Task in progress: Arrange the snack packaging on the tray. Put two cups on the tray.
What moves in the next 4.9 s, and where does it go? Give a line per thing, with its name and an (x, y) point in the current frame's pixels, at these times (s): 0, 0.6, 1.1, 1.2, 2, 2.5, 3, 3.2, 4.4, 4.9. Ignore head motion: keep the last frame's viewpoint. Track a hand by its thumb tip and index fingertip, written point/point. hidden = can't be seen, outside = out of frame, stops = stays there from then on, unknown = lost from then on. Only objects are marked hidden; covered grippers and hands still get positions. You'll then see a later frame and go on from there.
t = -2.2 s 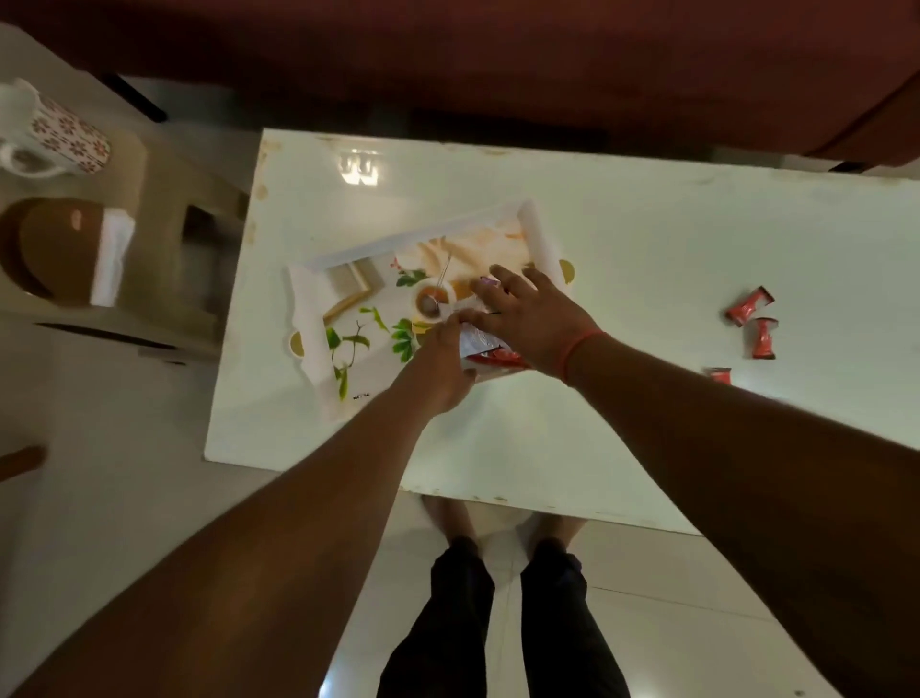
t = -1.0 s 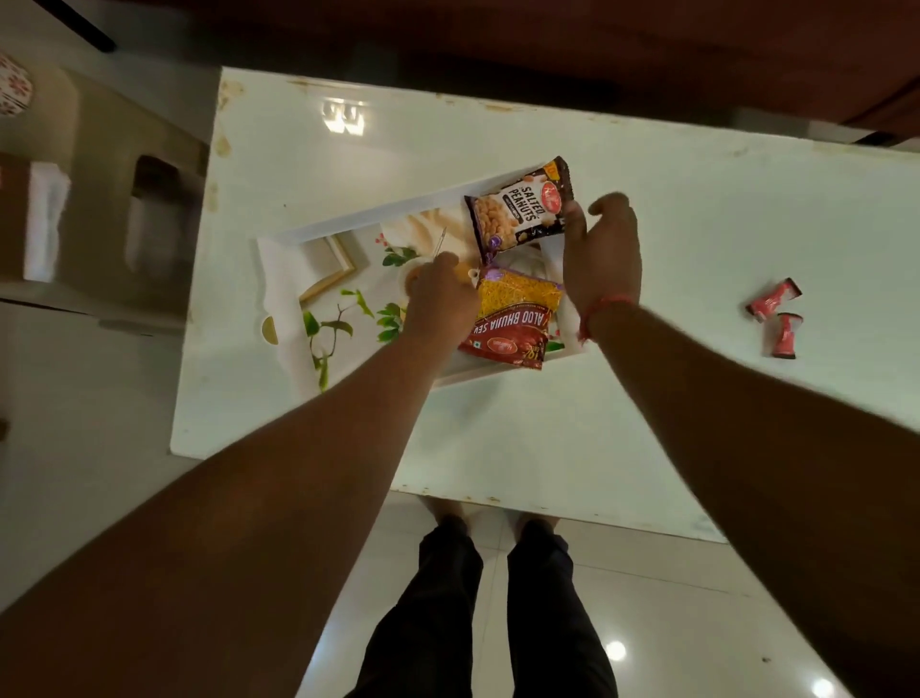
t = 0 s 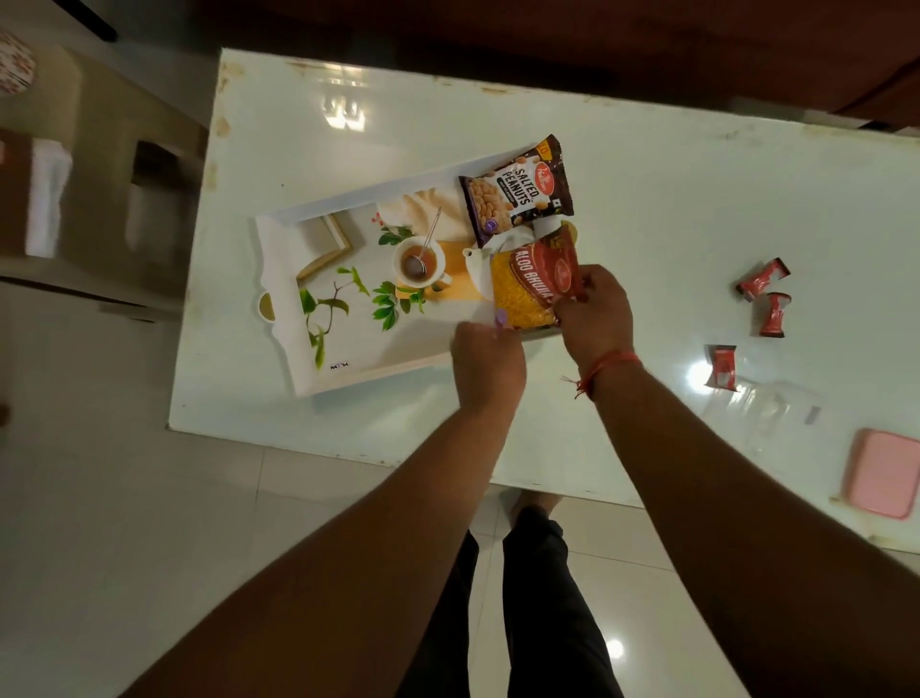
white mug with red flowers: hidden hidden hidden outside outside outside outside outside (421, 198) (409, 201)
white mug with red flowers: (14, 63) (14, 63) (14, 63) (14, 63) (14, 63) outside outside outside (425, 299) (423, 300)
left hand: (500, 316)/(495, 330) (529, 339)/(514, 282) (501, 332)/(465, 272) (475, 322)/(438, 260) outside outside outside outside (401, 249)/(441, 179) (379, 248)/(426, 155)
right hand: (558, 297)/(557, 280) (571, 262)/(576, 265) (553, 297)/(579, 253) (511, 303)/(535, 248) outside outside outside (88, 39)/outside (417, 328)/(414, 265) (400, 334)/(415, 255)

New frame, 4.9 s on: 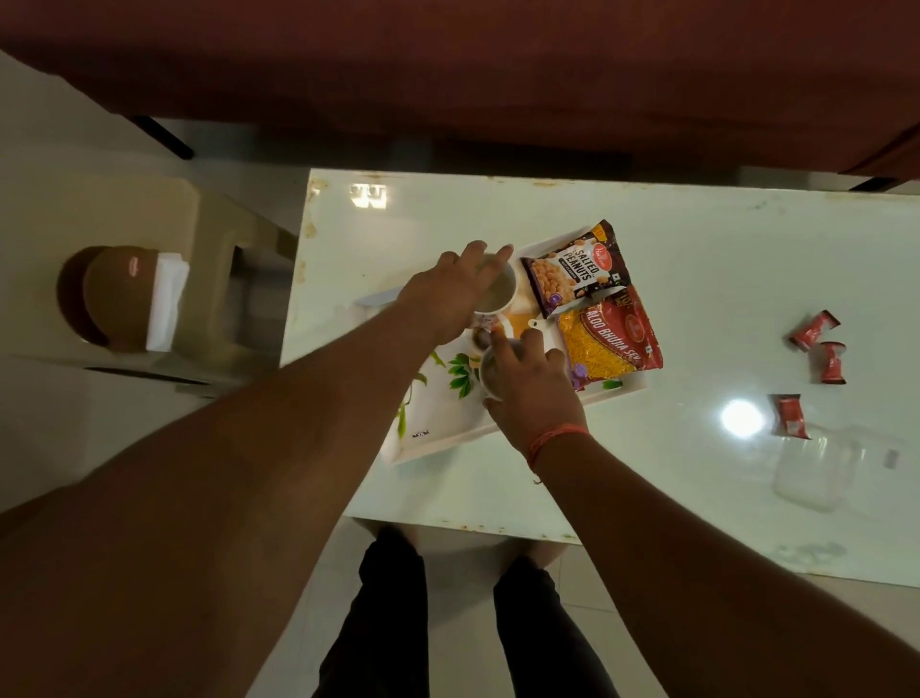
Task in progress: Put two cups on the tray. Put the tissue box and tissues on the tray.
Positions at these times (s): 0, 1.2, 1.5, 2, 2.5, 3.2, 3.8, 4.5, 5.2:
left hand: (460, 326)/(502, 247) (459, 320)/(505, 247) (460, 323)/(507, 249) (438, 330)/(430, 286) (440, 314)/(449, 303) (464, 402)/(467, 380) (469, 391)/(474, 372) (130, 300)/(124, 287) (18, 268)/(88, 271)
right hand: (486, 403)/(497, 331) (474, 404)/(503, 334) (471, 406)/(502, 336) (476, 329)/(499, 254) (490, 330)/(473, 258) (497, 422)/(510, 342) (505, 417)/(521, 341) (204, 317)/(239, 286) (116, 314)/(116, 281)

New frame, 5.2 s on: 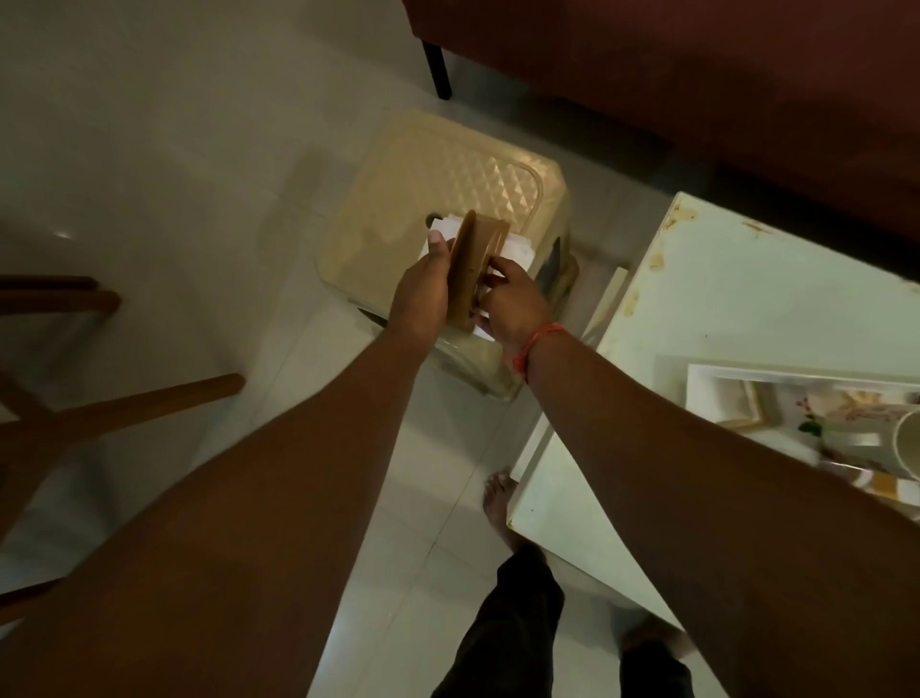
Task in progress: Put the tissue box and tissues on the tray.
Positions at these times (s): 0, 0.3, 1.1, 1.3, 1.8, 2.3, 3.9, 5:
brown tissue holder: (474, 268) (590, 310) (747, 450) (743, 460) (745, 452) stops
stack of white tissues: (510, 253) (510, 253) (510, 253) (510, 253) (510, 253) (473, 273) (809, 488) (784, 461)
left hand: (435, 232)/(468, 246) (571, 277)/(600, 293) (768, 447)/(772, 442) (761, 449)/(767, 445) (463, 326)/(446, 314) (443, 275)/(412, 265) (818, 583)/(800, 531) (804, 403)/(808, 391)
right hand: (485, 305)/(480, 262) (625, 320)/(590, 310) (779, 518)/(769, 478) (780, 522)/(807, 467) (578, 384)/(584, 371) (492, 286)/(520, 287) (832, 539)/(818, 490) (802, 516)/(806, 487)

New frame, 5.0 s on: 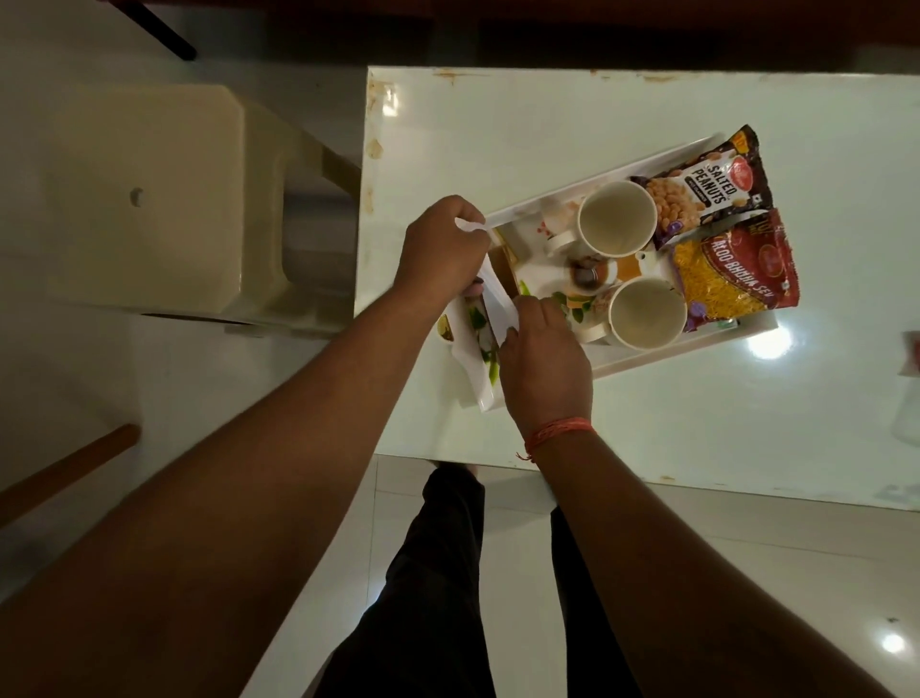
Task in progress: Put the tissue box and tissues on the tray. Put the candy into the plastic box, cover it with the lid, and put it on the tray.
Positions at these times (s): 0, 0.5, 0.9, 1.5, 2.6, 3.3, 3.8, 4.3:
stack of white tissues: (493, 288) (504, 303) (506, 306) (597, 239) stops
white printed serving tray: (599, 271) (599, 271) (599, 271) (599, 271) (615, 261) (687, 250) stops
left hand: (478, 228)/(481, 215) (481, 243)/(490, 242) (490, 241)/(484, 239) (422, 265)/(406, 272) (457, 249)/(470, 267) (535, 180)/(541, 216) (529, 188)/(534, 220) (523, 191)/(522, 220)
right hand: (514, 329)/(514, 303) (522, 350)/(528, 335) (518, 359)/(531, 344) (578, 397)/(598, 392) (849, 168)/(780, 222) outside/(850, 227) outside/(846, 229) outside/(841, 233)

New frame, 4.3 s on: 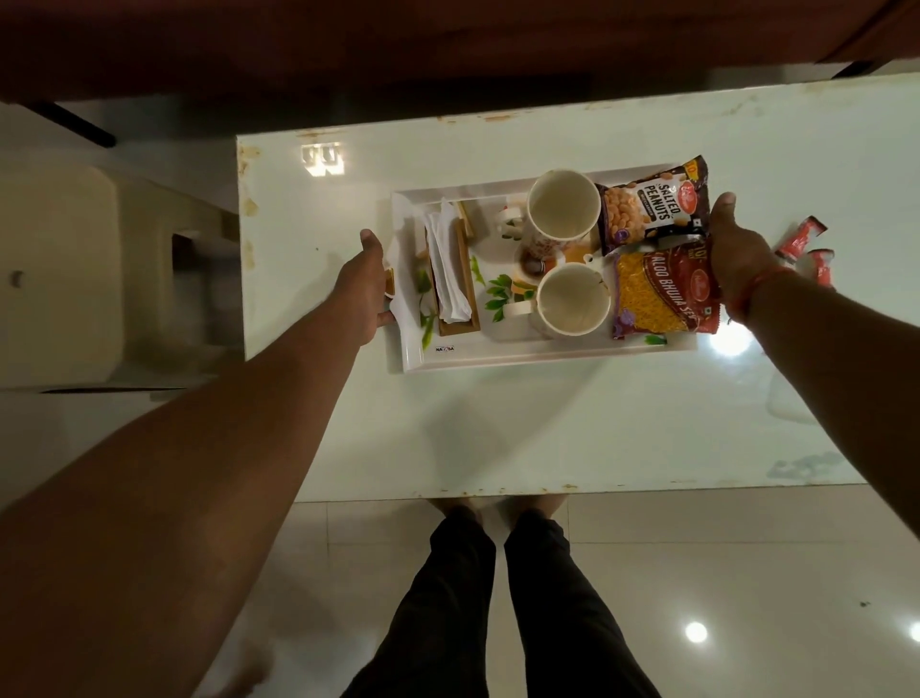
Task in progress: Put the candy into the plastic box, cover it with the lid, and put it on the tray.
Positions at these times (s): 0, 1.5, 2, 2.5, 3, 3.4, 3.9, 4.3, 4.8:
white printed serving tray: (545, 268) (571, 274) stops
red wrapped candy: (801, 237) (801, 237) (801, 237) (801, 237) (801, 237) (801, 237) (807, 248) (887, 353) (866, 393)
red wrapped candy: (821, 268) (821, 268) (821, 268) (842, 250) (814, 392) stops
red wrapped candy: hidden (836, 334) (810, 268) (813, 248) (901, 322) (867, 353) stops
left hand: (368, 230)/(386, 256) (834, 388)/(818, 360) (786, 330)/(791, 278) (795, 261)/(774, 243) (857, 327)/(866, 334) (880, 366)/(850, 356) (811, 340)/(808, 332) (807, 352)/(809, 345) (814, 369)/(809, 354)
right hand: (728, 184)/(674, 232) (905, 371)/(901, 362) (896, 290)/(905, 281) (882, 251)/(875, 258) (903, 356)/(905, 358) (912, 253)/(905, 242) (837, 244)/(827, 231) (897, 353)/(896, 355) outside

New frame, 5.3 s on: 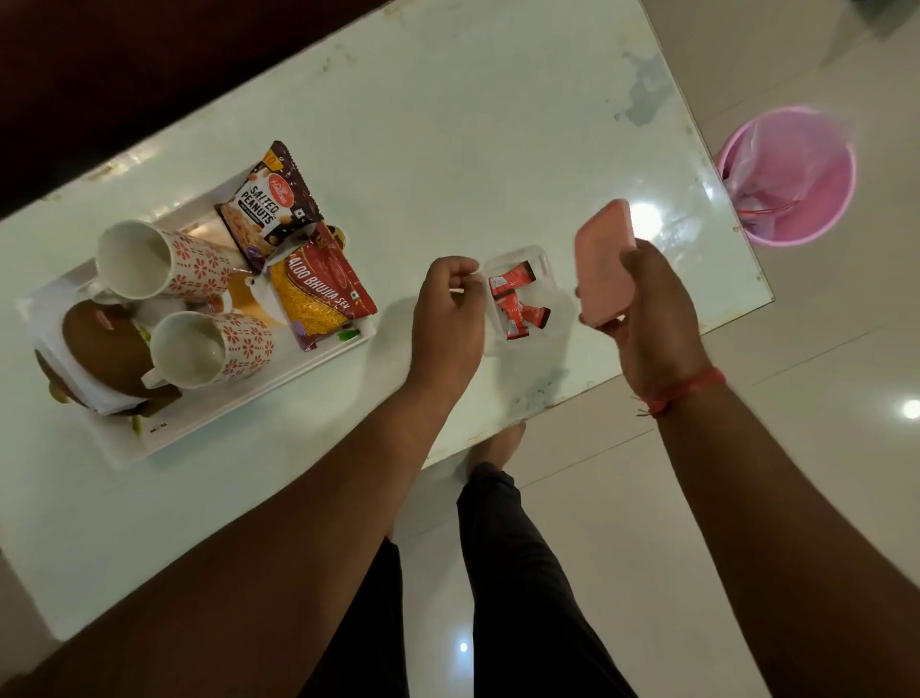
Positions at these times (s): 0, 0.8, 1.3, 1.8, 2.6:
clear plastic box: (519, 298) (521, 302) (518, 302) (439, 222) (416, 204)
pink plastic lid: (605, 263) (525, 285) (519, 286) (412, 202) (378, 196)
left hand: (475, 278)/(478, 265) (491, 288)/(482, 272) (490, 294)/(482, 282) (408, 216)/(399, 210) (382, 188)/(357, 181)
right hand: (624, 254)/(603, 242) (549, 292)/(558, 252) (555, 296)/(556, 248) (485, 206)/(467, 163) (459, 172)/(464, 130)

